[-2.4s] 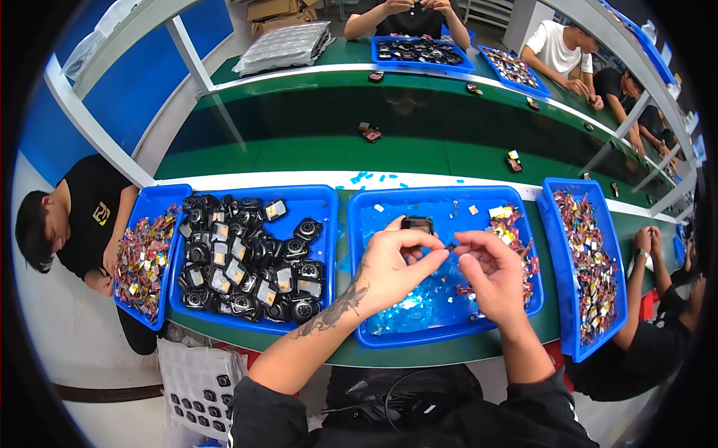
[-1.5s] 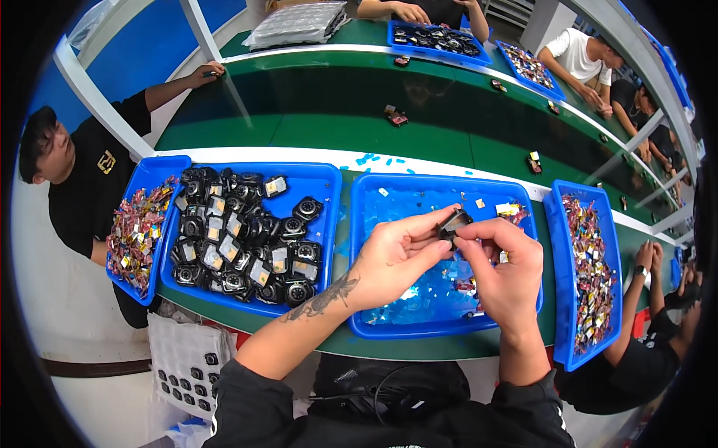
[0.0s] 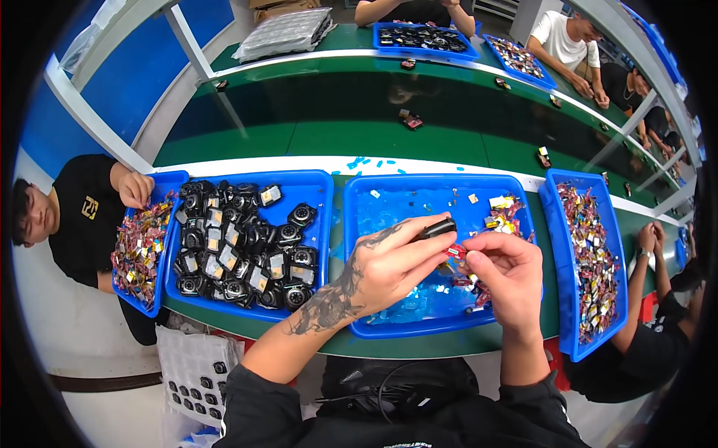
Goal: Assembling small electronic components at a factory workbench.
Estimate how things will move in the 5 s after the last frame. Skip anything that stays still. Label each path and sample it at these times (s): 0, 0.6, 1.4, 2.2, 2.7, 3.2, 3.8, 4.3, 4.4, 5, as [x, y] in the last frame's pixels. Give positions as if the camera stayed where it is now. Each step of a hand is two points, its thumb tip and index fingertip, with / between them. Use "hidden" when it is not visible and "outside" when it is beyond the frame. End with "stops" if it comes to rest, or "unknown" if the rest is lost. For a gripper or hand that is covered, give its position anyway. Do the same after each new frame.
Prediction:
black smartwatch case: [439, 228] [443, 265] [445, 239] [388, 130] [408, 138] stops
red circuit board with battery: [457, 253] [453, 255] [441, 246] [382, 130] [406, 136] stops
black smartwatch case: [302, 215] [302, 215] [302, 215] [302, 215] [300, 221] [364, 221] [409, 214] [426, 232] [419, 233] [419, 241]
red circuit board with battery: hidden hidden hidden hidden hidden hidden [504, 213] [456, 265] [450, 264] [446, 261]
left hand: [437, 257]/[452, 232] [441, 251]/[448, 251] [443, 257]/[446, 206] unknown
right hand: [468, 256]/[466, 243] [465, 264]/[479, 231] [450, 253]/[463, 216] [403, 135]/[414, 123] [314, 222]/[305, 208] [387, 210]/[386, 203] [506, 208]/[510, 205] [462, 239]/[465, 238] [453, 239]/[457, 237] [471, 246]/[465, 228]

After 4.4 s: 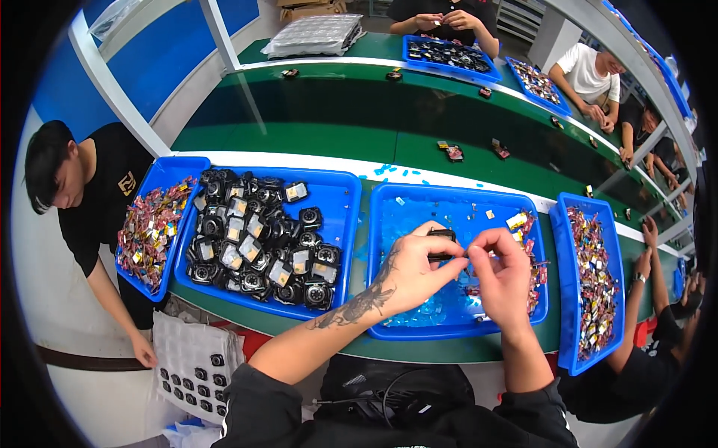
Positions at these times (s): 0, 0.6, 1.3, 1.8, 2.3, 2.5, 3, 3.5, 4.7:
black smartwatch case: [441, 241] [442, 248] [458, 241] [466, 244] [468, 243] [469, 243] [468, 241] [464, 251] [465, 266]
left hand: [463, 266]/[462, 256] [463, 257]/[462, 261] [447, 256]/[459, 220] [454, 267]/[471, 228] [457, 267]/[472, 227] [455, 267]/[470, 227] [454, 258]/[468, 220] [457, 273]/[477, 254] [463, 280]/[471, 273]
right hand: [472, 249]/[476, 247] [485, 257]/[482, 240] [469, 259]/[470, 247] [464, 260]/[467, 254] [465, 259]/[468, 255] [465, 259]/[468, 256] [474, 271]/[491, 255] [472, 282]/[476, 270] [484, 279]/[493, 256]

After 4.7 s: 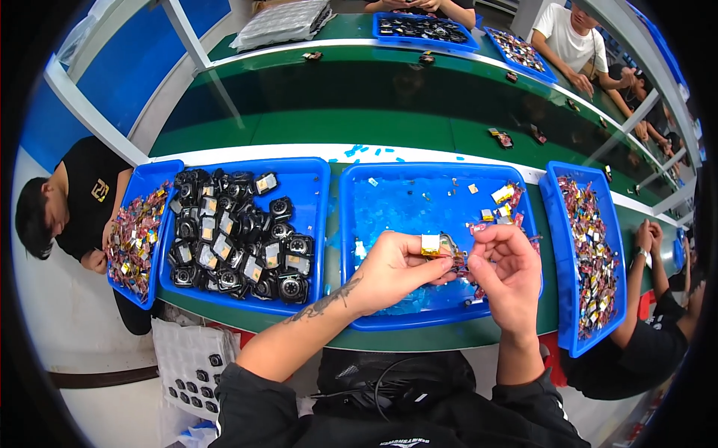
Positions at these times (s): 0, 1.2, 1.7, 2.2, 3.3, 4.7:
black smartwatch case: [444, 249] [444, 247] [446, 242] [435, 225] [472, 131] [472, 131]
red circuit board with battery: [455, 260] [441, 254] [444, 252] [433, 236] [470, 129] [470, 129]
black smartwatch case: [296, 264] [296, 264] [296, 264] [296, 264] [420, 215] [424, 220]
left hand: [446, 262]/[455, 254] [448, 266]/[458, 236] [447, 263]/[452, 220] [438, 244]/[429, 187] [423, 217]/[421, 203] [446, 261]/[445, 252]
right hand: [469, 261]/[477, 235] [459, 257]/[474, 232] [457, 258]/[473, 224] [455, 224]/[462, 185] [493, 200]/[495, 191] [463, 242]/[472, 244]

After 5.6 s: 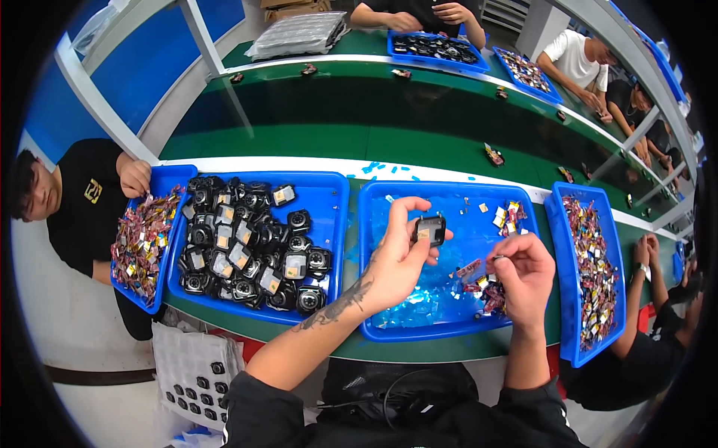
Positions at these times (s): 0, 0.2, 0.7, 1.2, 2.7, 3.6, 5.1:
black smartwatch case: [429, 231] [439, 236] [457, 240] [464, 239] [465, 241] [466, 258] [459, 166]
red circuit board with battery: [470, 269] [481, 274] [459, 280] [454, 281] [461, 269] [468, 285] [456, 164]
left hand: [437, 240]/[437, 218] [437, 238]/[437, 217] [450, 262]/[448, 219] [445, 253]/[454, 224] [448, 248]/[460, 228] [453, 286]/[468, 268] [372, 261]/[367, 220]
right hand: [492, 262]/[499, 252] [481, 269]/[483, 259] [467, 257]/[462, 253] [464, 261]/[463, 250] [470, 256]/[486, 245] [475, 291]/[482, 280] [467, 166]/[473, 139]

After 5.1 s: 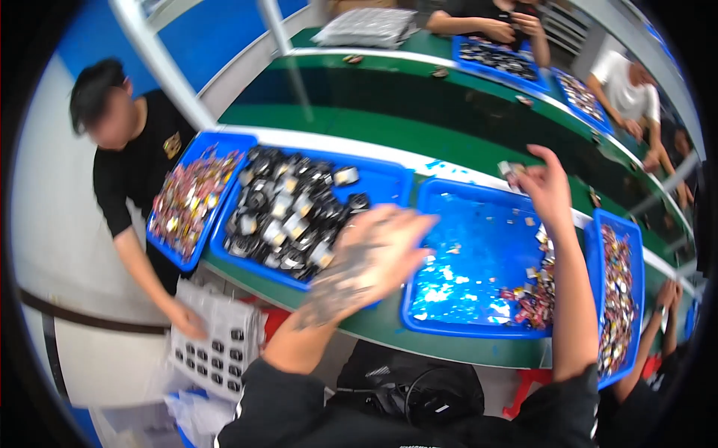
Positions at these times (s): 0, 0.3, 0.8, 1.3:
black smartwatch case: [514, 177] [520, 166] [549, 173] [549, 173]
red circuit board with battery: [510, 175] [516, 163] [546, 170] [546, 170]
black smartwatch case: hidden hidden [499, 242] [483, 240]
left hand: [423, 255]/[424, 213] [356, 260]/[353, 226] [498, 255]/[504, 212] [489, 240]/[491, 236]
right hand: [520, 179]/[529, 153] [515, 170]/[531, 151] [505, 244]/[506, 240] [543, 228]/[550, 228]

